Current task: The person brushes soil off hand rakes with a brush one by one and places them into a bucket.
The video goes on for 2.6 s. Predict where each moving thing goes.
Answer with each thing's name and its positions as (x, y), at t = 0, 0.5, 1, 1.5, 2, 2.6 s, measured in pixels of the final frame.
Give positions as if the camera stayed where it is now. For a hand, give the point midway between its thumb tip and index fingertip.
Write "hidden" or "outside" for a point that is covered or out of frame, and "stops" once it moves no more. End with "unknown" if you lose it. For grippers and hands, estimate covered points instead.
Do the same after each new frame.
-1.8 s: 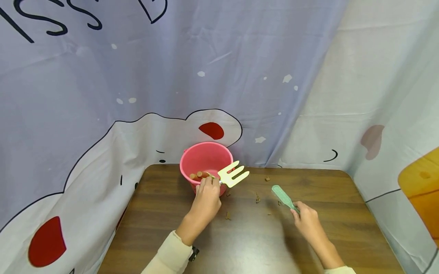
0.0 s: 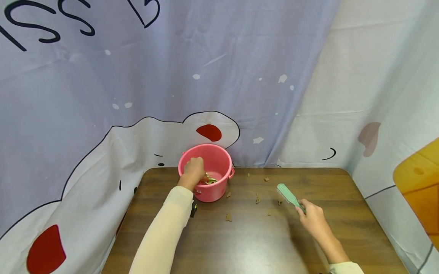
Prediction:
green brush with white bristles: (292, 198) (293, 200) (296, 201) (300, 203) (297, 215) (296, 222)
left hand: (205, 174) (203, 176) (203, 175) (204, 167) (202, 191) (200, 209)
right hand: (295, 203) (297, 206) (300, 208) (305, 210) (304, 223) (302, 229)

